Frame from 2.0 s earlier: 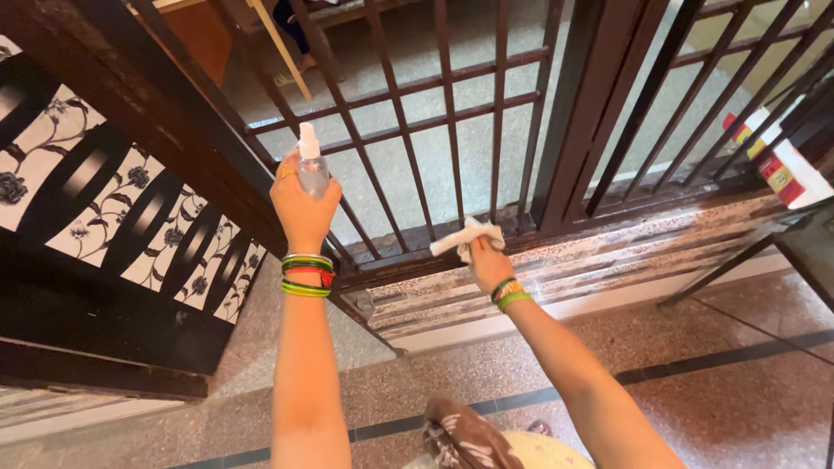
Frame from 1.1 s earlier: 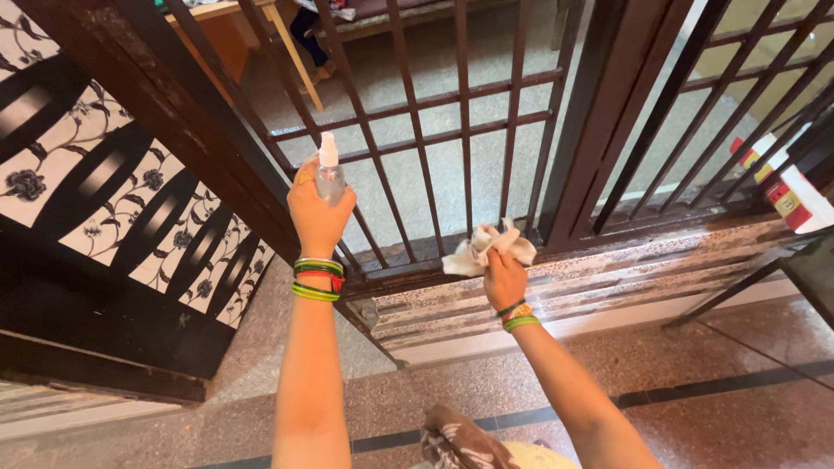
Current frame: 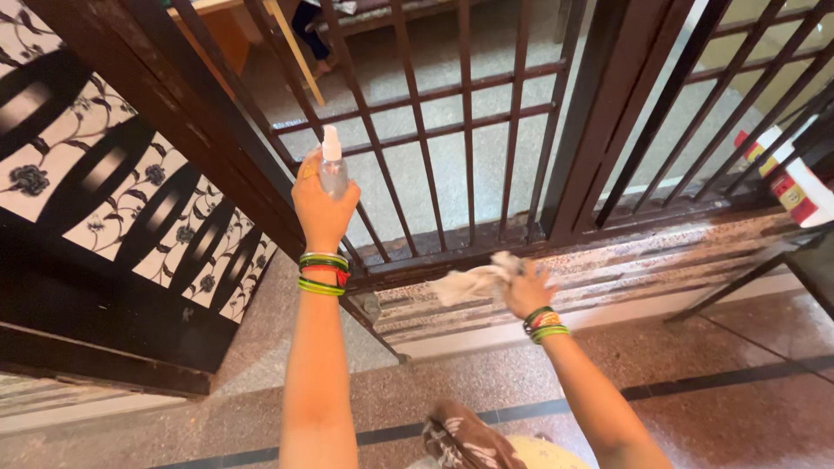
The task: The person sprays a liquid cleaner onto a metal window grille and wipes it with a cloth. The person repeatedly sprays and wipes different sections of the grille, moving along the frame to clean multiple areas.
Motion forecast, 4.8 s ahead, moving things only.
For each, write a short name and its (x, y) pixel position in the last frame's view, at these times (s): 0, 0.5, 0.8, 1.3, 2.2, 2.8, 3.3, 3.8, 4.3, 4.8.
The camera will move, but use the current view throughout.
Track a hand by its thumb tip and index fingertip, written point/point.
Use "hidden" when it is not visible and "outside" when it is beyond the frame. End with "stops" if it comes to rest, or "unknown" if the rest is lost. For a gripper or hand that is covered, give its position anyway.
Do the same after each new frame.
white cloth: (477, 279) (493, 257) (433, 259) (440, 249) (393, 265) (502, 257) (532, 244) (531, 253) (517, 253) (509, 235)
right hand: (504, 287)/(508, 271) (490, 272)/(493, 252) (413, 283)/(417, 274) (427, 259)/(431, 242) (371, 291)/(367, 270) (513, 275)/(493, 254) (538, 262)/(533, 228) (535, 275)/(528, 244) (525, 266)/(521, 241) (518, 251)/(506, 225)

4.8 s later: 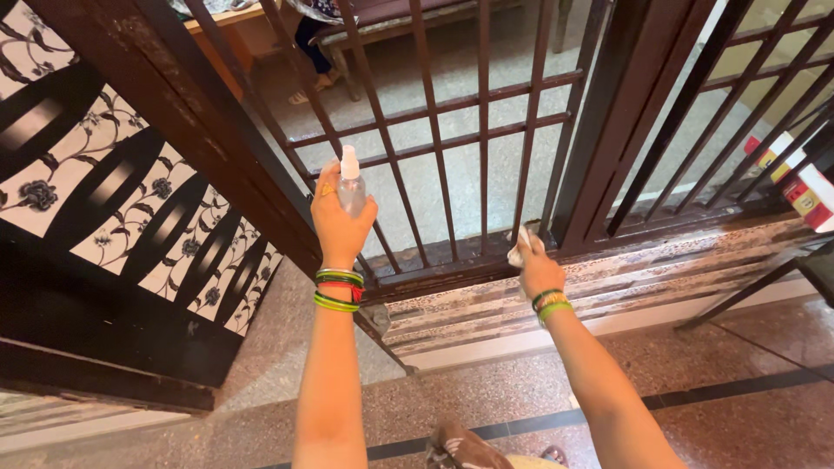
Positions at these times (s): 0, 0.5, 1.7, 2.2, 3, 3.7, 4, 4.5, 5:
small clear spray bottle with white nozzle: (351, 188) (353, 189) (355, 190) (355, 188) (356, 189) (359, 191) (355, 192) (389, 269) (439, 305)
white cloth: (521, 248) (517, 253) (498, 265) (482, 279) (469, 267) (439, 270) (438, 281) (432, 295) (437, 352)
left hand: (368, 195)/(344, 164) (371, 199)/(347, 169) (372, 198)/(349, 168) (372, 199)/(351, 172) (372, 198)/(349, 169) (374, 203)/(342, 166) (368, 203)/(343, 168) (414, 273)/(382, 239) (412, 305)/(423, 279)
right hand: (531, 264)/(519, 238) (520, 254)/(514, 238) (505, 283)/(494, 256) (494, 292)/(485, 261) (475, 279)/(463, 254) (448, 285)/(437, 266) (448, 289)/(436, 265) (442, 294)/(433, 279) (432, 332)/(429, 290)

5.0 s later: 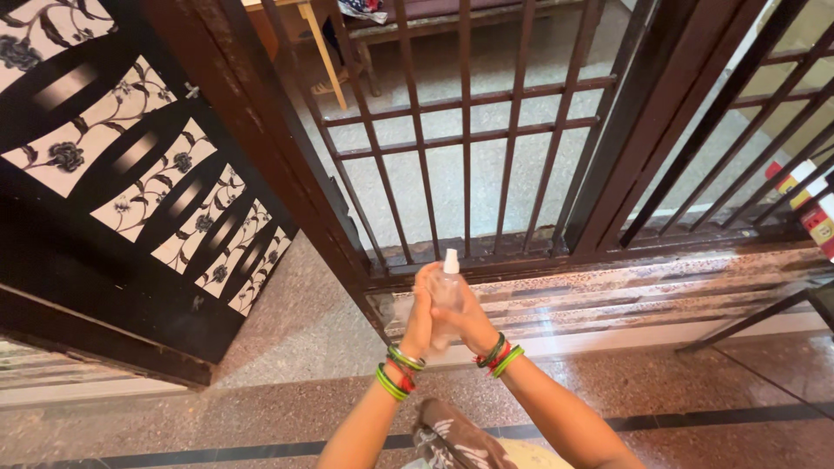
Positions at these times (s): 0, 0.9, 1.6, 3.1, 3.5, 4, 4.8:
small clear spray bottle with white nozzle: (447, 289) (492, 270) (542, 265) (574, 272) (510, 281) (533, 278) (570, 319)
white cloth: (440, 335) (345, 155) (371, 223) (382, 224) (407, 252) (381, 163) (405, 231)
left hand: (421, 286)/(434, 263) (350, 165)/(327, 145) (378, 233)/(359, 212) (371, 222)/(360, 199) (383, 248)/(386, 226) (386, 167)/(381, 153) (403, 226)/(395, 219)
right hand: (438, 314)/(439, 274) (474, 284)/(491, 252) (529, 263)/(560, 219) (553, 272)/(581, 245) (494, 277)/(511, 248) (521, 280)/(539, 244) (559, 314)/(579, 275)

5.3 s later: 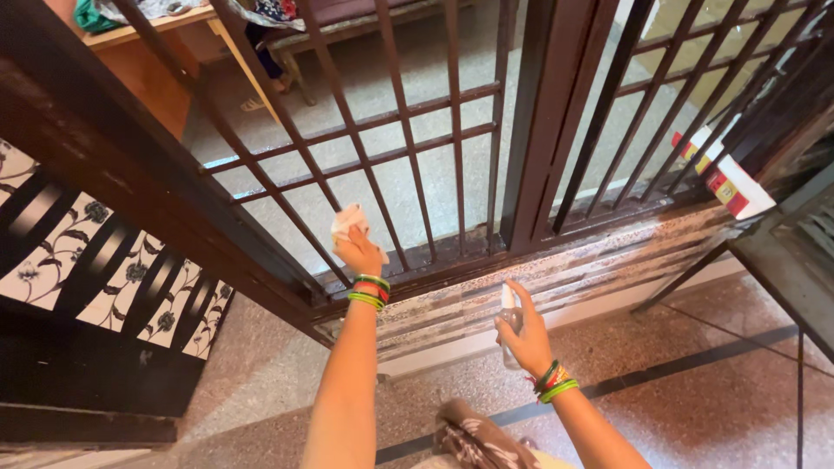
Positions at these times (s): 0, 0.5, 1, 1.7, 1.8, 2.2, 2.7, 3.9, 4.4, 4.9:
small clear spray bottle with white nozzle: (509, 323) (515, 325) (519, 324) (516, 327) (516, 323) (521, 323) (528, 322) (533, 321) (541, 323) (548, 329)
white cloth: (351, 227) (371, 265) (383, 212) (417, 258) (420, 218) (425, 201) (429, 250) (463, 240) (490, 138) (486, 198)
left hand: (351, 225)/(351, 213) (375, 261)/(359, 253) (383, 209)/(386, 196) (419, 249)/(398, 233) (425, 226)/(400, 204) (425, 205)/(414, 194) (430, 261)/(413, 245) (465, 248)/(448, 232) (491, 144)/(473, 124) (488, 200)/(473, 183)
right hand: (498, 322)/(508, 282) (504, 319)/(520, 280) (507, 319)/(524, 281) (505, 322)/(521, 284) (506, 321)/(521, 282) (511, 321)/(527, 282) (517, 321)/(532, 282) (520, 318)/(536, 281) (530, 319)/(548, 282) (536, 323)/(554, 287)

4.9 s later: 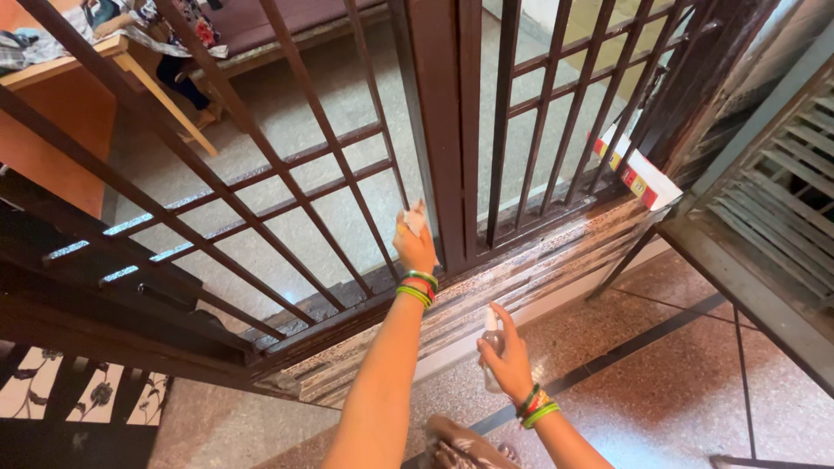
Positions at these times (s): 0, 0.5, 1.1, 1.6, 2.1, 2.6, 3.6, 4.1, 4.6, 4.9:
small clear spray bottle with white nozzle: (493, 348) (485, 358) (408, 383) (388, 391) (374, 398) (405, 395) (426, 390) (442, 380) (445, 379) (452, 364)
white cloth: (416, 220) (426, 274) (262, 347) (259, 352) (276, 347) (303, 330) (312, 333) (326, 316) (326, 320) (354, 316)
left hand: (418, 222)/(400, 206) (422, 282)/(413, 255) (255, 350)/(241, 350) (304, 358)/(267, 339) (289, 342)/(278, 322) (311, 341)/(303, 320) (320, 343)/(317, 323) (347, 325)/(342, 300) (344, 312)/(335, 293) (356, 330)/(355, 304)
right hand: (480, 343)/(493, 303) (473, 357)/(483, 315) (397, 387)/(394, 341) (378, 396)/(375, 348) (365, 407)/(360, 360) (393, 400)/(392, 353) (416, 396)/(414, 350) (431, 387)/(432, 340) (434, 384)/(435, 338) (444, 372)/(455, 323)

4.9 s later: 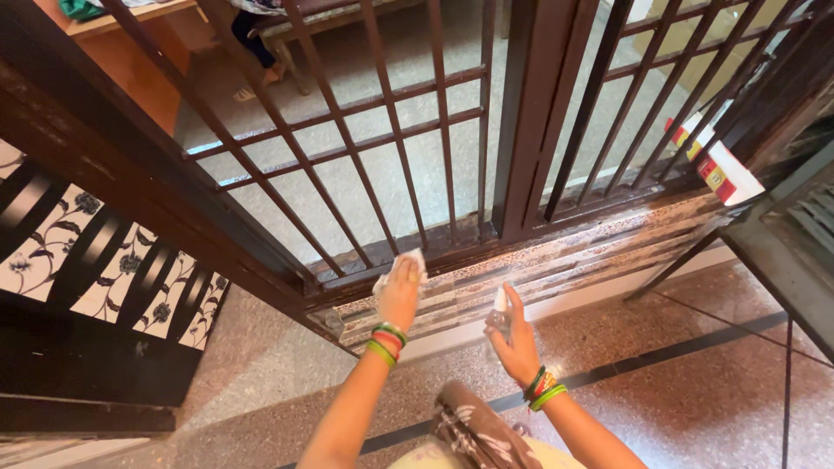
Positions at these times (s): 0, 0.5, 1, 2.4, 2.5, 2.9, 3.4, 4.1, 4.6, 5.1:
small clear spray bottle with white nozzle: (498, 322) (497, 313) (458, 306) (250, 197) (251, 197) (241, 193) stops
white cloth: (405, 268) (407, 257) (425, 275) (431, 230) (428, 231) (438, 242) (481, 231) (467, 223) (474, 242) (489, 237)
left hand: (405, 281)/(408, 257) (425, 263)/(419, 240) (427, 282)/(412, 261) (281, 210)/(231, 168) (283, 203)/(234, 171) (273, 204)/(245, 173) stops
right hand: (489, 328)/(507, 284) (484, 321)/(512, 280) (453, 315)/(460, 295) (429, 249)/(426, 232) (433, 256)/(429, 241) (447, 269)/(439, 258) (469, 275)/(464, 245) (468, 252)/(460, 229) (478, 260)/(488, 241) (495, 245)/(502, 243)

